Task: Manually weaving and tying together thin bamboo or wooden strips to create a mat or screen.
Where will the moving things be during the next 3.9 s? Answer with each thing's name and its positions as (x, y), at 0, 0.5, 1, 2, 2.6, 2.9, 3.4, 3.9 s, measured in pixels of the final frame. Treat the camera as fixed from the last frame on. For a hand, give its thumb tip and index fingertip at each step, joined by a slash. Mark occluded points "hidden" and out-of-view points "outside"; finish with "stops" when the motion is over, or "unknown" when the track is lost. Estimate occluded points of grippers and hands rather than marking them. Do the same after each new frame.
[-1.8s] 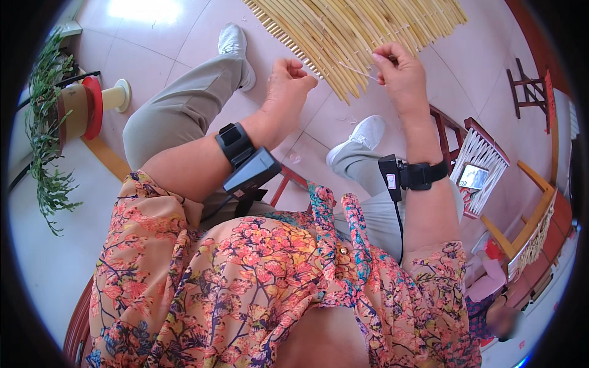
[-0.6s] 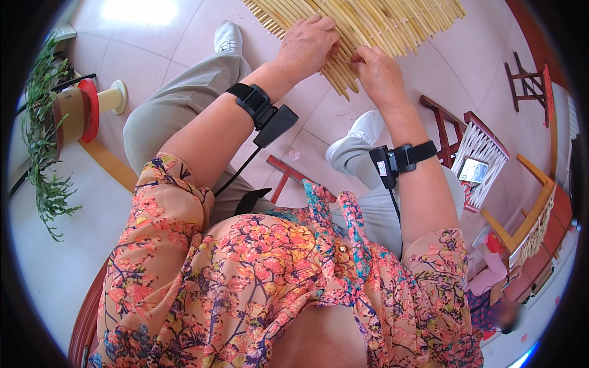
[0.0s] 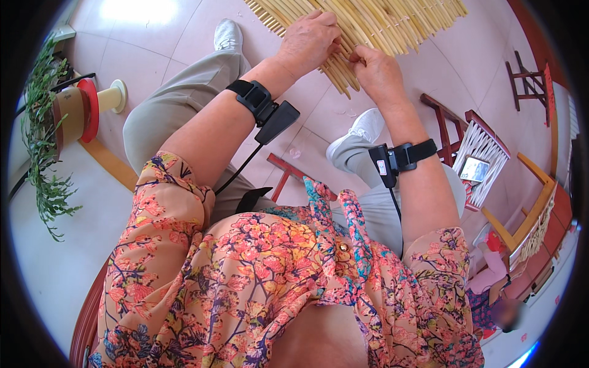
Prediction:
woven yellow stalk mat: (359, 18) (360, 21) (359, 24) (344, 15) (360, 25) (358, 24) (359, 21) (358, 19)
needle with white thread: (350, 60) (350, 65) (386, 35) (351, 37) (378, 46) (389, 62) (349, 60) (357, 56)
left hand: (336, 40)/(334, 36) (327, 48)/(328, 46) (327, 42)/(323, 43) (342, 44)/(341, 39) (331, 45)/(329, 45) (321, 36)/(320, 37) (311, 26)/(312, 21) (324, 64)/(340, 54)
right hand: (354, 59)/(353, 58) (354, 64)/(353, 60) (398, 11)/(396, 12) (368, 16)/(362, 17) (429, 15)/(423, 16) (406, 25)/(404, 24) (354, 62)/(355, 59) (361, 56)/(364, 53)

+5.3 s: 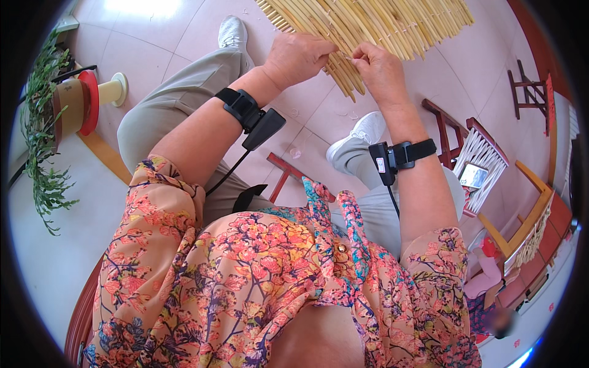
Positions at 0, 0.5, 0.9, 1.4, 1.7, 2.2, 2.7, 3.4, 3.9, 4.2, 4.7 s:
left hand: (325, 51)/(333, 48) (325, 48)/(331, 45) (323, 54)/(332, 49) (326, 55)/(332, 50) (327, 55)/(334, 50) (323, 51)/(331, 46) (323, 51)/(334, 43) (314, 26)/(316, 22) (288, 26)/(271, 27) (328, 42)/(327, 42) (334, 45)/(326, 41)

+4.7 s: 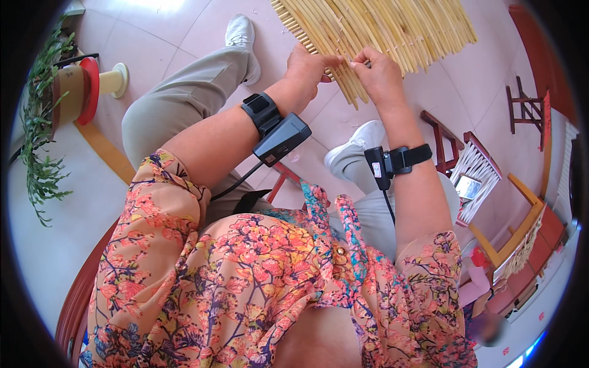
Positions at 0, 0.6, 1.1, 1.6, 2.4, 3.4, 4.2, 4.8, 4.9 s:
woven yellow stalk mat: (373, 26) (375, 26) (376, 29) (374, 30) (374, 33) (374, 34) (379, 35) stops
needle with white thread: (350, 63) (363, 53) (360, 66) (359, 66) (359, 68) (414, 66) (374, 64) (366, 69) (367, 70)
left hand: (339, 53)/(331, 49) (344, 63)/(336, 50) (346, 60)/(328, 47) (349, 57)/(326, 52) (347, 56)/(331, 50) (347, 56)/(328, 47) (350, 55)/(343, 49) stops
right hand: (353, 60)/(358, 60) (366, 49)/(368, 48) (368, 63)/(371, 59) (367, 63)/(370, 60) (364, 65)/(367, 64) (458, 32)/(451, 32) (377, 57)/(381, 59) (371, 66)/(375, 66) (373, 68)/(375, 67)

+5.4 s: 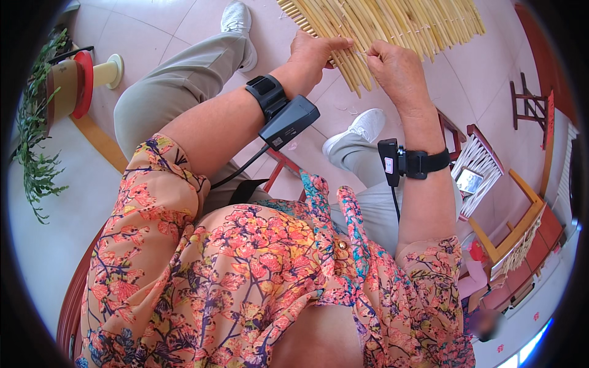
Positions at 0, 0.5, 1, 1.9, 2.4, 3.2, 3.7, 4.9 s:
woven yellow stalk mat: (379, 20) (380, 21) (381, 20) (380, 19) (381, 18) (376, 7) outside (472, 22)
needle with white thread: (364, 54) (362, 56) (362, 56) (360, 53) (358, 51) (379, 61) (379, 61) hidden
left hand: (350, 38)/(341, 34) (350, 38)/(341, 34) (350, 39)/(342, 34) (350, 38)/(342, 32) (352, 40)/(341, 35) (325, 5)/(321, 1) outside (384, 23)/(394, 12)
right hand: (373, 52)/(373, 53) (368, 51)/(369, 52) (369, 52)/(369, 53) (368, 50)/(367, 51) (367, 50)/(362, 47) (397, 28)/(408, 19) (411, 27)/(415, 20) (425, 6)/outside

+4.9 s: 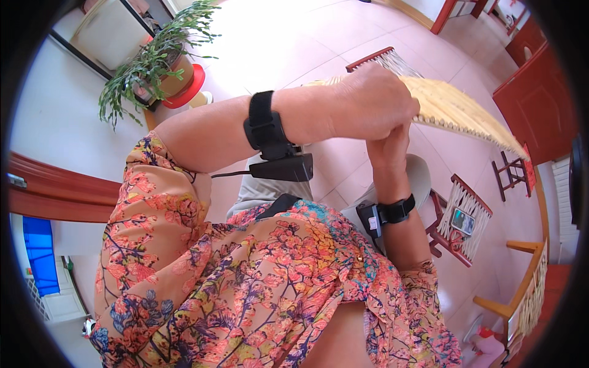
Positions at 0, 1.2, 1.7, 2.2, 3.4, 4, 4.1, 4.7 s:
woven yellow stalk mat: (437, 103) hidden (383, 103) (399, 102) (383, 130) stops
left hand: (387, 113)/(393, 106) (320, 128)/(352, 93) (351, 124)/(381, 111) (365, 117)/(388, 101) (354, 168)/(373, 150) (357, 169)/(380, 166) (358, 168)/(382, 167) (358, 173)/(386, 165)

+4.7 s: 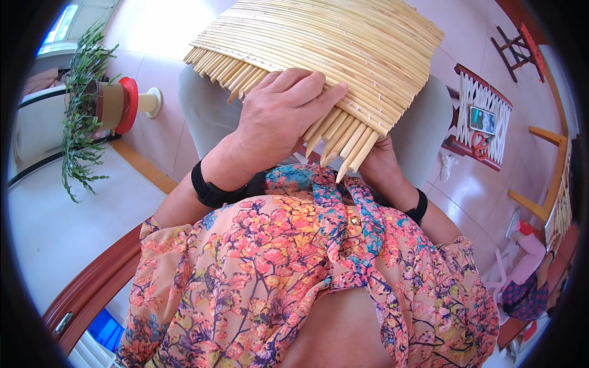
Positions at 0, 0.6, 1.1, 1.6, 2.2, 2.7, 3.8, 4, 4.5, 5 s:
woven yellow stalk mat: (324, 44) (326, 46) (326, 47) (321, 46) (318, 48) (324, 46) (332, 29) outside outside outside
needle with white thread: hidden hidden hidden hidden hidden hidden hidden (343, 33) outside outside
left hand: (313, 111)/(340, 87) (319, 118)/(339, 86) (316, 119)/(336, 86) (310, 109)/(320, 70) (306, 103)/(311, 63) (318, 113)/(339, 83) (323, 88)/(343, 50) outside outside outside
right hand: (353, 132)/(352, 110) (366, 131)/(352, 109) (354, 123)/(346, 108) (348, 123)/(341, 117) (346, 121)/(337, 109) (349, 118)/(340, 109) (351, 94)/(345, 76) outside outside outside

